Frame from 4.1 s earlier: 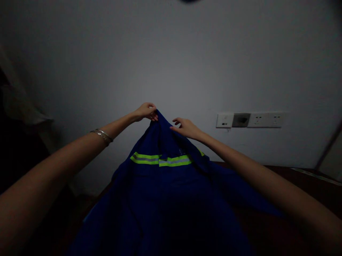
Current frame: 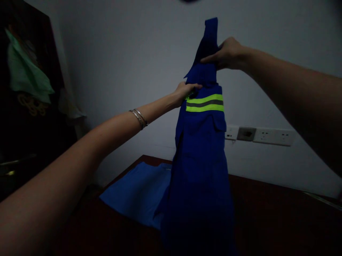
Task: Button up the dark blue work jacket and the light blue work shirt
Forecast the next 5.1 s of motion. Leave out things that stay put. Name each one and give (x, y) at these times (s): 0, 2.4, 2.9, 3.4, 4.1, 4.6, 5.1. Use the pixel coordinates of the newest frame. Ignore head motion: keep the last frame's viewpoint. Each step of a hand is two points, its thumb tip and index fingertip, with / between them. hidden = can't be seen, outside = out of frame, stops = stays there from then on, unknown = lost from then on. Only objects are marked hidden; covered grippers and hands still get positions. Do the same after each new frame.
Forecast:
dark blue work jacket: (200, 160) (104, 196) (123, 205) stops
light blue work shirt: (152, 196) (152, 196) (152, 196) (152, 196) (152, 196) (209, 201) (214, 197)
left hand: (202, 86)/(201, 85) (160, 161)/(159, 157) (167, 165)/(171, 162) unknown
right hand: (201, 61)/(209, 60) (236, 234)/(225, 211) (237, 228)/(225, 207) (236, 209)/(229, 199) (237, 188)/(235, 180) (240, 186)/(234, 174) (248, 173)/(247, 165)

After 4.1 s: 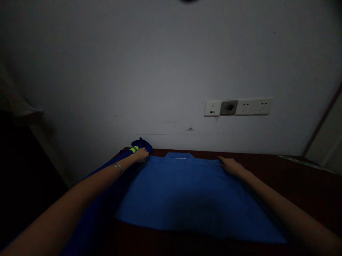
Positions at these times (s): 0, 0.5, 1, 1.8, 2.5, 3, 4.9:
light blue work shirt: (186, 192) (188, 188) (191, 179) outside (184, 235) (183, 220) (191, 243)
left hand: (144, 163)/(147, 156) (150, 157)/(152, 155) (148, 142)/(147, 141) outside (151, 171)/(149, 173) (156, 164)/(152, 165) outside
right hand: (221, 164)/(219, 157) (223, 161)/(218, 151) (231, 147)/(229, 140) unknown

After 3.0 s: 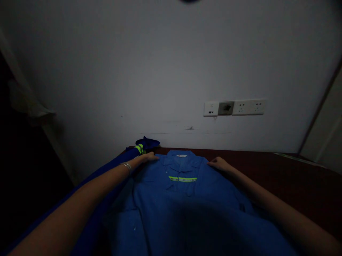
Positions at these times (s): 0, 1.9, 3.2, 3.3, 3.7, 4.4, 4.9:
light blue work shirt: (184, 208) (191, 219) (188, 204) (188, 203) (186, 198) (188, 196) (188, 196)
left hand: (159, 160)/(155, 161) outside/(110, 248) unknown
right hand: (208, 163)/(211, 168) (198, 186)/(195, 178) (215, 162)/(209, 157) (222, 157)/(216, 151) (264, 153)/(261, 146) (187, 158)/(183, 157) (167, 161)/(166, 164)

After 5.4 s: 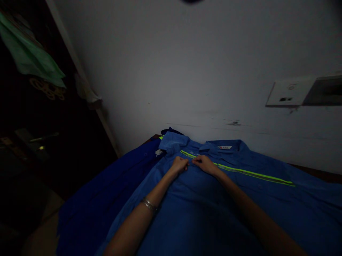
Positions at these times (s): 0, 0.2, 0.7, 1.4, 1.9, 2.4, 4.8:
left hand: (187, 162)/(189, 166) (188, 164)/(188, 167) (183, 161)/(182, 162) (182, 158)/(183, 159) (189, 161)/(187, 163) (189, 161)/(187, 164) (191, 159)/(187, 162)
right hand: (192, 162)/(191, 165) (193, 163)/(191, 165) (194, 164)/(191, 164) (193, 161)/(192, 160) (194, 161)/(193, 159) (195, 162)/(195, 159) unknown

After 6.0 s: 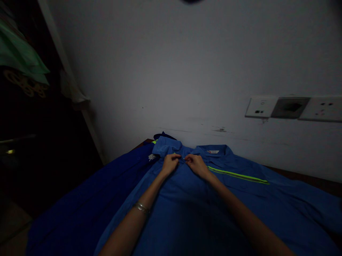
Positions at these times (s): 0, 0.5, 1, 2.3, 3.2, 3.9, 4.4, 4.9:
left hand: (177, 161)/(181, 156) (180, 164)/(186, 159) (183, 166)/(184, 163) (185, 167)/(185, 165) (184, 165)/(185, 165) (184, 166)/(185, 167) (183, 166)/(185, 167) (187, 167)/(187, 167)
right hand: (187, 162)/(184, 160) (187, 164)/(185, 161) (188, 164)/(187, 162) (189, 163)/(187, 162) (188, 163)/(186, 162) (190, 163)/(188, 159) (191, 161)/(190, 156) (210, 148)/(207, 146)

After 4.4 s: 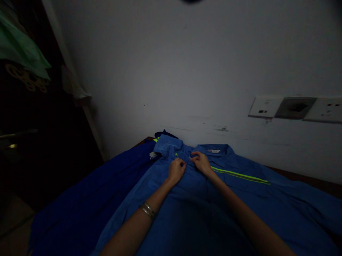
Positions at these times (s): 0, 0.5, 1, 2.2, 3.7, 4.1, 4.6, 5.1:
light blue work shirt: (205, 208) (206, 211) (205, 215) (205, 208) (207, 209) stops
left hand: (184, 164)/(186, 165) (188, 165)/(188, 165) (193, 168)/(191, 170) (233, 175)/(225, 181) (230, 175)/(226, 178) (236, 169)/(230, 172) (232, 164)/(227, 169) (234, 165)/(229, 163)
right hand: (192, 159)/(191, 155) (211, 147)/(209, 145) (249, 183)/(249, 185) (248, 185)/(245, 185) (251, 182)/(247, 183) (247, 181)/(244, 181) (244, 185)/(239, 175) (246, 179)/(244, 177)

